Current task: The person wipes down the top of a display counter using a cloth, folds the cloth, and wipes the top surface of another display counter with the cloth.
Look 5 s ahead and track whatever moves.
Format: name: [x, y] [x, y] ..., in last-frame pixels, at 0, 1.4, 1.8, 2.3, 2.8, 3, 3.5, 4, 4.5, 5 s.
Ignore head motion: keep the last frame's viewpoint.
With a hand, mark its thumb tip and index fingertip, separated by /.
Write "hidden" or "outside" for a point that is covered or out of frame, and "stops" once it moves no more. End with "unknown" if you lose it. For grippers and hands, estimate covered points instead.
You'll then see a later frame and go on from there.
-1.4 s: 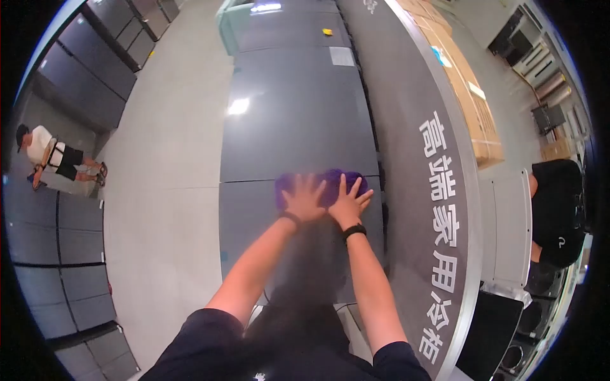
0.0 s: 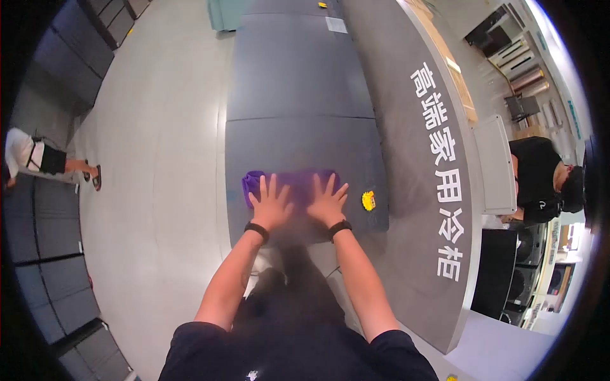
purple cleaning cloth: [292, 190] [300, 197] [296, 213] [314, 170] [324, 128] [324, 133] [295, 204] [285, 221] [299, 172] [312, 132]
left hand: [292, 206]/[285, 186] [291, 219]/[290, 198] [291, 238]/[288, 217] [308, 189]/[305, 168] [322, 148]/[316, 130] [323, 152]/[317, 132] [288, 228]/[288, 206] [281, 246]/[279, 226] [298, 197]/[294, 176] [310, 150]/[306, 130]
right hand: [312, 204]/[319, 175] [318, 214]/[327, 185] [317, 232]/[326, 204] [326, 189]/[339, 163] [334, 143]/[347, 121] [331, 149]/[346, 127] [310, 228]/[321, 203] [304, 238]/[311, 216] [309, 189]/[315, 170] [318, 143]/[330, 125]

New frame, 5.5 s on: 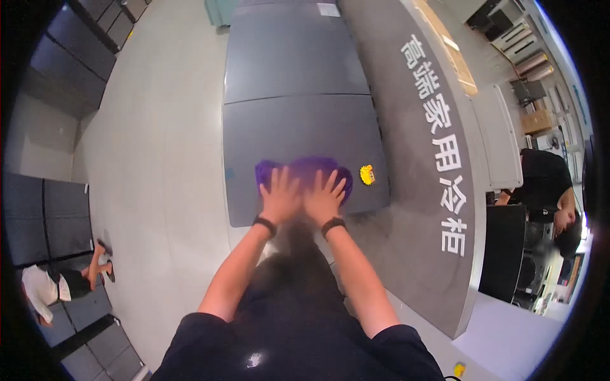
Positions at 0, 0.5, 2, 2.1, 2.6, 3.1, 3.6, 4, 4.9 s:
purple cleaning cloth: [303, 177] [312, 158] [271, 180] [264, 194] [252, 201] [364, 211] [321, 220] [356, 224] [413, 323]
left hand: [298, 199]/[296, 179] [309, 180]/[307, 159] [259, 215]/[264, 197] [250, 227]/[256, 211] [239, 235]/[243, 222] [347, 236]/[350, 229] [302, 245]/[297, 234] [343, 243]/[343, 232] [417, 314]/[418, 309]
right hand: [307, 191]/[322, 172] [315, 170]/[328, 151] [281, 192]/[282, 168] [273, 208]/[272, 184] [259, 217]/[252, 198] [370, 221]/[367, 209] [331, 230]/[331, 219] [363, 224]/[365, 217] [418, 333]/[426, 325]

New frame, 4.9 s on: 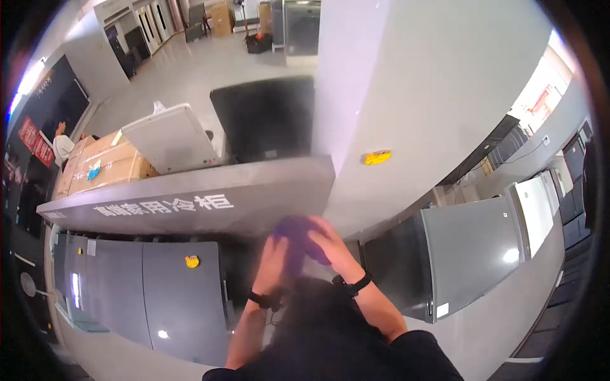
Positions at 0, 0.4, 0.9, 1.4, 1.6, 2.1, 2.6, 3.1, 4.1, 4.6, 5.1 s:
purple cleaning cloth: [298, 240] [312, 213] [307, 171] [290, 168] [253, 174] [240, 174] [309, 158] [270, 174] [370, 305] [413, 305] [467, 273]
left hand: [284, 240]/[286, 233] [298, 222]/[286, 199] [316, 194]/[310, 176] [283, 204]/[277, 187] [247, 210]/[241, 199] [250, 210]/[256, 206] [328, 211]/[331, 199] [269, 233]/[274, 229] [374, 310]/[363, 305] [420, 296]/[422, 292] [454, 244]/[462, 245]
right hand: [311, 233]/[309, 218] [331, 216]/[333, 197] [313, 190]/[314, 164] [280, 198]/[278, 175] [243, 208]/[235, 187] [242, 189]/[241, 153] [294, 180]/[301, 157] [246, 198]/[240, 173] [367, 310]/[366, 302] [411, 321]/[413, 319] [454, 299]/[458, 297]

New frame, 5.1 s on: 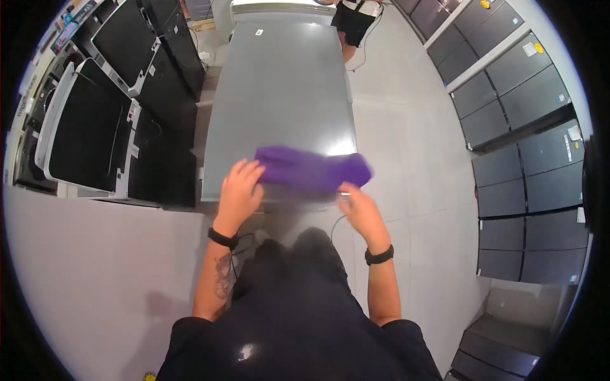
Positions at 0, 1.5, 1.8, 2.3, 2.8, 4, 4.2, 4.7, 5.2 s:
purple cleaning cloth: [310, 171] [306, 185] [309, 150] [300, 111] [299, 163] [304, 166] [307, 154] [333, 95] [314, 73]
left hand: [256, 188]/[261, 173] [261, 184]/[261, 177] [247, 128]/[250, 121] [237, 160]/[239, 153] [255, 211]/[253, 205] [230, 196]/[223, 188] [229, 163]/[224, 159] [213, 78]/[200, 65] [206, 71]/[196, 61]
right hand: [342, 202]/[342, 191] [347, 185]/[349, 183] [368, 128]/[368, 124] [359, 154]/[356, 149] [346, 196]/[346, 191] [373, 182]/[375, 180] [376, 156]/[379, 155] [430, 87]/[428, 85] [398, 68]/[397, 61]

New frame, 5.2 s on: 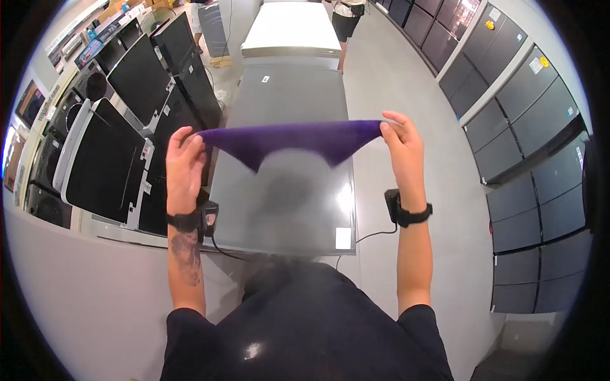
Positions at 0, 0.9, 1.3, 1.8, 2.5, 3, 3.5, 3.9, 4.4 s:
purple cleaning cloth: [294, 140] [291, 218] [291, 217] [285, 167] [288, 208] [288, 214] [288, 220] [286, 193] [271, 138]
left hand: [196, 138]/[189, 126] [250, 257]/[245, 258] [239, 260]/[233, 259] [221, 148]/[215, 153] [246, 251]/[242, 246] [246, 254]/[242, 255] [242, 258]/[240, 263] [231, 179]/[227, 188] [207, 173]/[201, 164]
right hand: [383, 126]/[384, 117] [341, 249]/[344, 246] [351, 245]/[351, 243] [356, 136]/[354, 138] [339, 241]/[340, 236] [341, 239]/[341, 240] [349, 246]/[352, 244] [348, 167]/[351, 162] [359, 155]/[360, 147]

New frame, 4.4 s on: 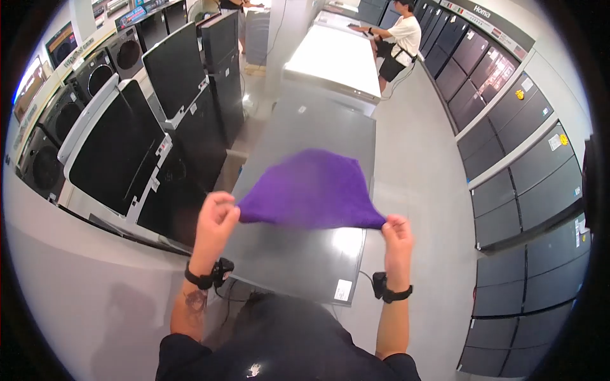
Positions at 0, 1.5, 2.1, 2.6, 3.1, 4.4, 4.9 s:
purple cleaning cloth: [310, 191] [292, 267] [290, 266] [295, 264] [326, 178] [313, 246] [299, 267]
left hand: [236, 210]/[231, 199] [258, 241]/[253, 238] [251, 237]/[248, 233] [260, 231]/[262, 225] [263, 207]/[265, 202] [247, 263]/[251, 261] [243, 294]/[244, 291]
right hand: [386, 225]/[388, 217] [331, 243]/[334, 240] [329, 233]/[329, 229] [340, 229]/[340, 225] [371, 220]/[371, 214] [363, 286]/[363, 285] [335, 312]/[337, 309]

